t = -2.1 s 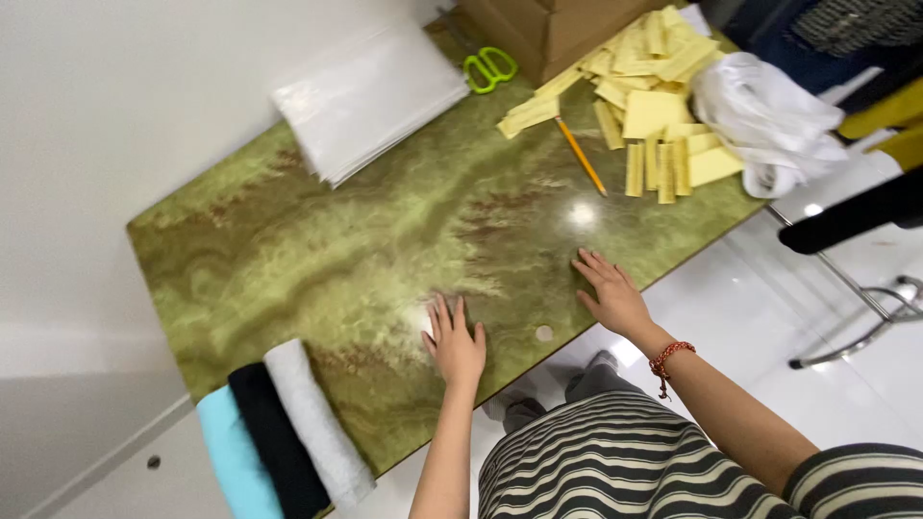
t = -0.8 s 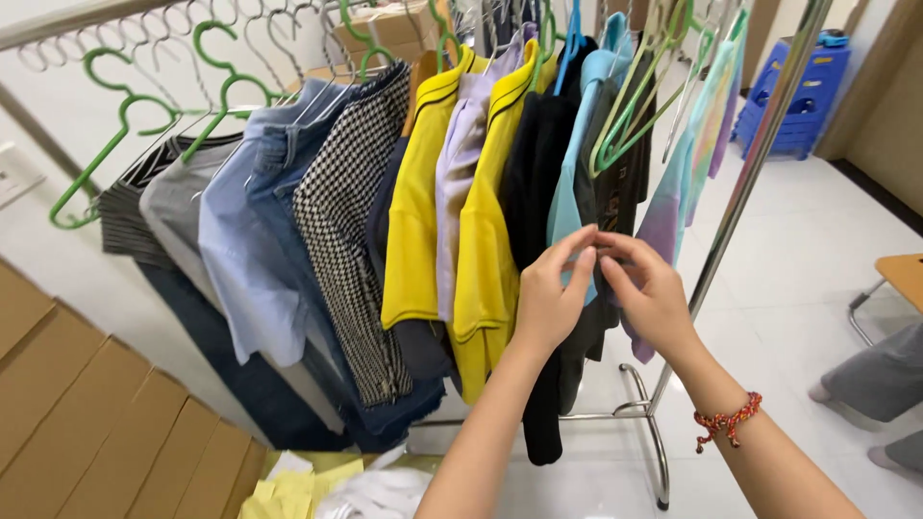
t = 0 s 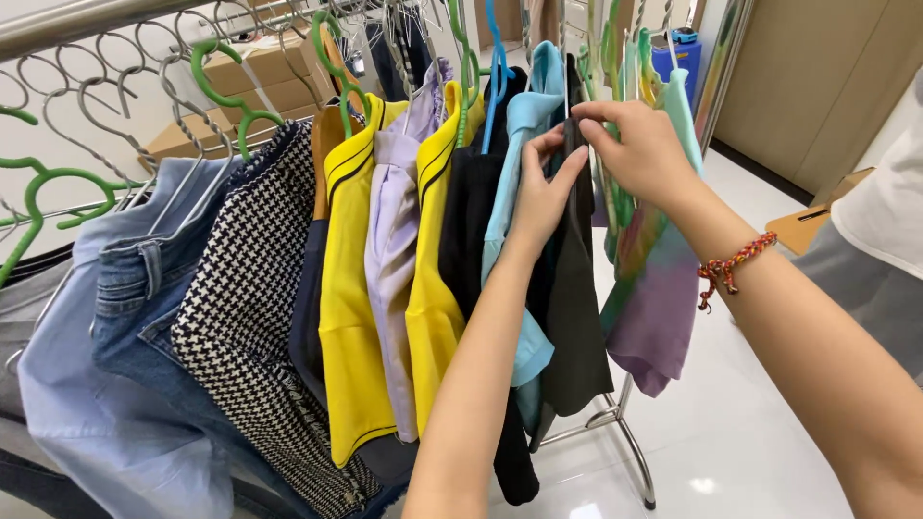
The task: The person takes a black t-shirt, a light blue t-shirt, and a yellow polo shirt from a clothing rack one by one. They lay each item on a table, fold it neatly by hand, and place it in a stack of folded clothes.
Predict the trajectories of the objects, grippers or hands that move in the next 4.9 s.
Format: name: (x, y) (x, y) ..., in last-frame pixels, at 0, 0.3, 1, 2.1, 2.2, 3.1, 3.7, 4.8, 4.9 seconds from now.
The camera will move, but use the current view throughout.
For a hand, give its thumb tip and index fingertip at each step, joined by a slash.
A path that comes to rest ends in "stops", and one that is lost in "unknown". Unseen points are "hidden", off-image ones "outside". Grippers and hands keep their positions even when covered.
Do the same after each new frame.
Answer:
black t-shirt with orange print: (575, 281) (582, 290) (559, 339) (577, 400) (572, 408) (605, 465) outside outside outside
left hand: (582, 149)/(562, 142) (596, 146)/(573, 147) (579, 249)/(546, 265) (587, 275)/(590, 283) (584, 284)/(584, 287) outside outside unknown
right hand: (584, 122)/(573, 111) (569, 118)/(563, 132) (567, 116)/(544, 129) (591, 293)/(603, 275) (594, 298)/(602, 287) (623, 460)/(627, 470) outside outside outside

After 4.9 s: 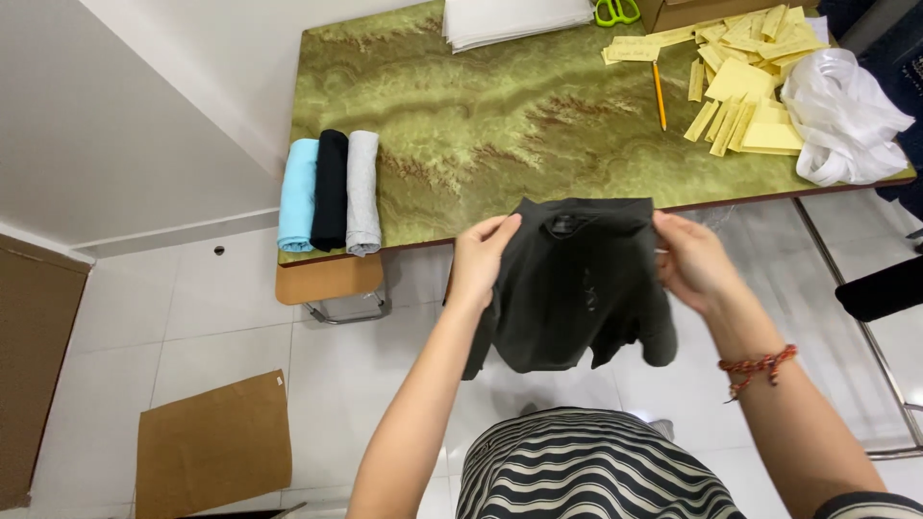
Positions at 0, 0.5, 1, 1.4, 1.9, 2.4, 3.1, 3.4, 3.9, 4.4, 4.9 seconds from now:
black t-shirt with orange print: (574, 285) (547, 296) (568, 284) (584, 289) (600, 291) (621, 253) (653, 234) (676, 238) (695, 254) (716, 254) (732, 278)
left hand: (523, 214)/(518, 216) (570, 227)/(569, 217) (575, 236)/(581, 214) (559, 229)/(554, 201) (566, 241)/(558, 226) (529, 263)/(540, 236) (527, 250)/(527, 248) (570, 282)/(559, 285) (592, 298)/(595, 270) (619, 288)/(592, 234) (645, 309)/(640, 294)
right hand: (658, 218)/(647, 225) (581, 227)/(572, 238) (573, 218)/(611, 183) (589, 213)/(601, 198) (579, 210)/(591, 197) (671, 189)/(685, 181) (741, 128)/(757, 130) (756, 129)/(772, 125) (807, 150)/(817, 146) (844, 174)/(839, 166) (921, 203)/(874, 199)

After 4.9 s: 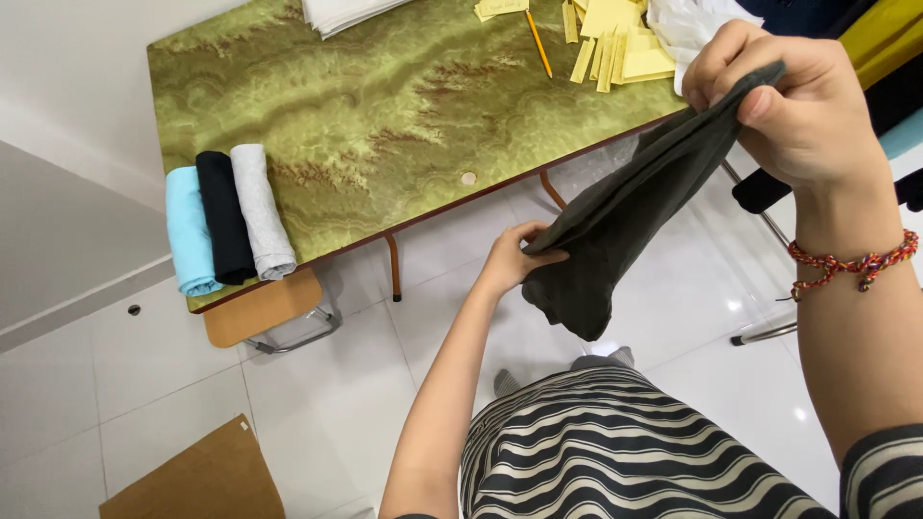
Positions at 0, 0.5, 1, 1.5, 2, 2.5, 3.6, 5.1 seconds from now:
black t-shirt with orange print: (627, 209) (611, 196) (569, 200) (510, 199) (506, 223) (465, 207) (399, 63) (410, 84)
left hand: (567, 257)/(559, 243) (478, 240)/(486, 236) (431, 216)/(432, 214) (396, 229)/(399, 228) (371, 278)/(374, 285) (332, 261)/(333, 262) (288, 138)/(277, 159) (329, 129)/(309, 125)
right hand: (753, 102)/(719, 107) (708, 42)/(718, 57) (694, 98)/(693, 85) (658, 76)/(658, 70) (518, 104)/(523, 98) (519, 70)/(527, 64) outside (353, 54)/(349, 52)

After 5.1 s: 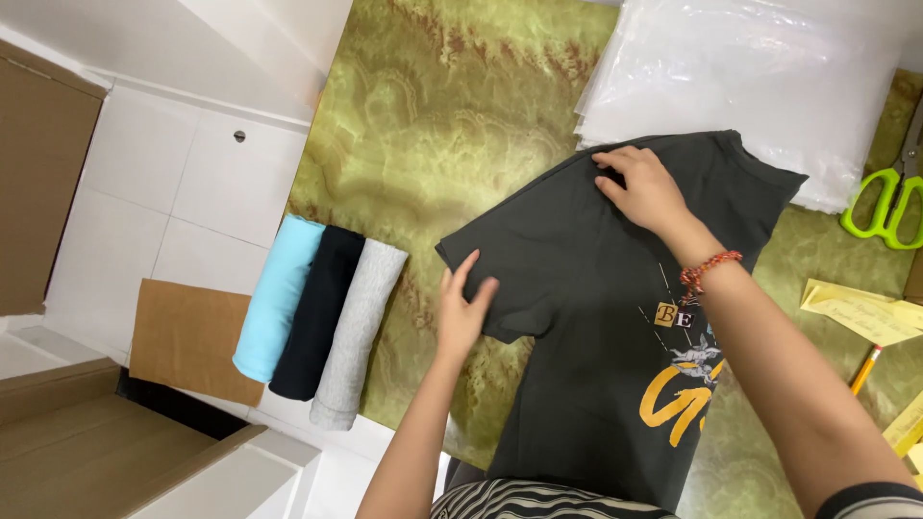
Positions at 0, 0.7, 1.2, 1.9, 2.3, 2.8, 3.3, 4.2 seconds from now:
black t-shirt with orange print: (627, 303) (634, 307) (636, 325) (634, 328) (638, 323) (638, 313) (636, 314) (622, 340)
left hand: (491, 283)/(475, 252) (491, 292)/(467, 229) (622, 382)/(662, 341) (534, 321)/(540, 298) (535, 330)/(546, 319) (553, 327)/(553, 306) (612, 169)/(607, 150) (590, 215)/(606, 172)
right hand: (599, 178)/(596, 160) (518, 325)/(519, 302) (646, 306)/(638, 291) (656, 358)/(721, 344) (602, 178)/(629, 173) (682, 142)/(688, 139) (756, 198)/(772, 183) (718, 248)/(736, 221)

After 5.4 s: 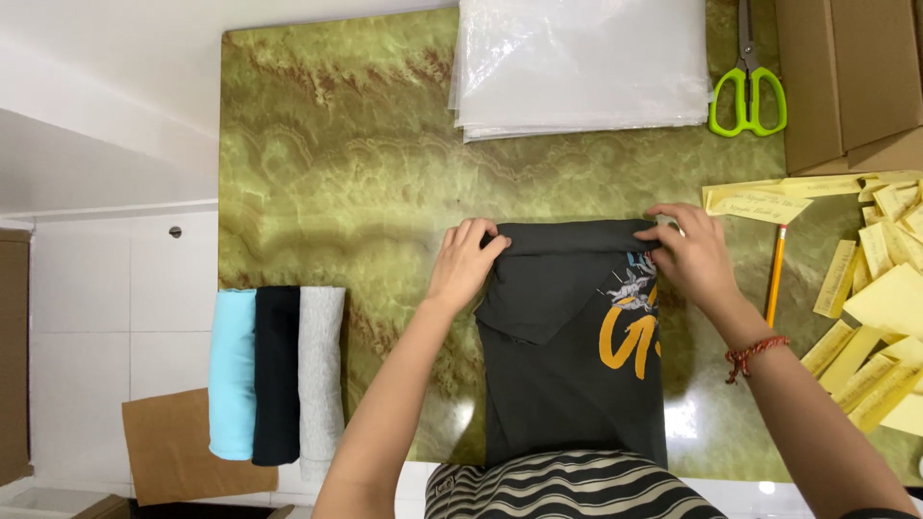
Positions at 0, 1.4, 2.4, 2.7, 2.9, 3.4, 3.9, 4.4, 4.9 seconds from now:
black t-shirt with orange print: (571, 332) (578, 362) (575, 358) (567, 376) (564, 384) (557, 379) (556, 359) (555, 366) (550, 364)
left hand: (490, 255)/(499, 248) (507, 307)/(496, 303) (504, 292)/(505, 264) (508, 334)/(498, 303) (500, 337)/(493, 316) (495, 346)/(491, 298) (479, 294)/(487, 264) (470, 320)/(485, 285) (465, 309)/(474, 279)
right hand: (654, 251)/(644, 237) (635, 304)/(648, 297) (646, 280)/(628, 246) (627, 321)/(614, 290) (614, 331)/(605, 308) (603, 342)/(607, 308) (618, 293)/(602, 265) (602, 317)/(611, 263) (613, 299)/(601, 272)

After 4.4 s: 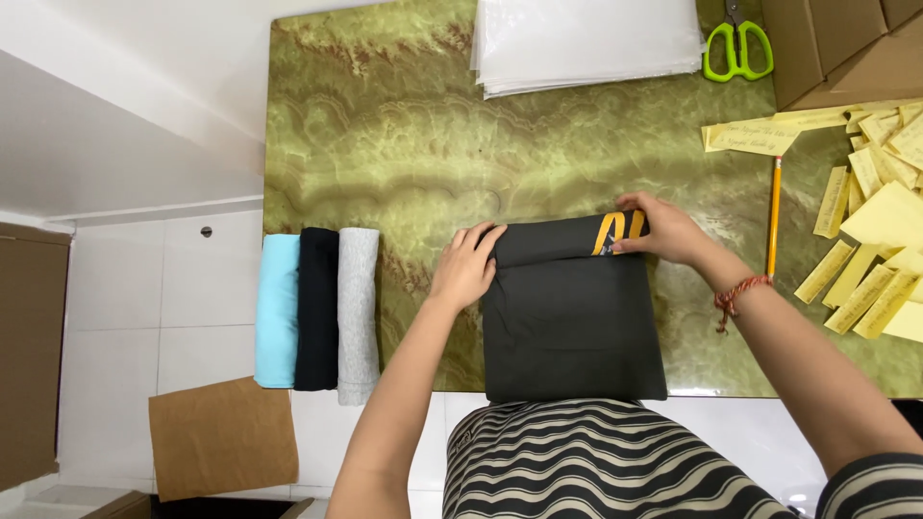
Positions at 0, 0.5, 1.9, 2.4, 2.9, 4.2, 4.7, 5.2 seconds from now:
black t-shirt with orange print: (571, 300) (567, 300) (569, 301) (565, 293) (566, 300) (546, 288) (560, 295) (498, 289)
left hand: (491, 259)/(504, 227) (486, 253)/(494, 222) (503, 270)/(507, 246) (501, 280)/(499, 235) (501, 288)/(496, 255) (504, 279)/(482, 240) (523, 328)/(506, 287) (475, 335)/(453, 304)
right hand: (614, 253)/(620, 205) (623, 239)/(611, 212) (599, 261)/(598, 228) (598, 252)/(586, 215) (596, 266)/(598, 225) (578, 266)/(578, 240) (585, 298)/(594, 281) (531, 278)/(519, 238)

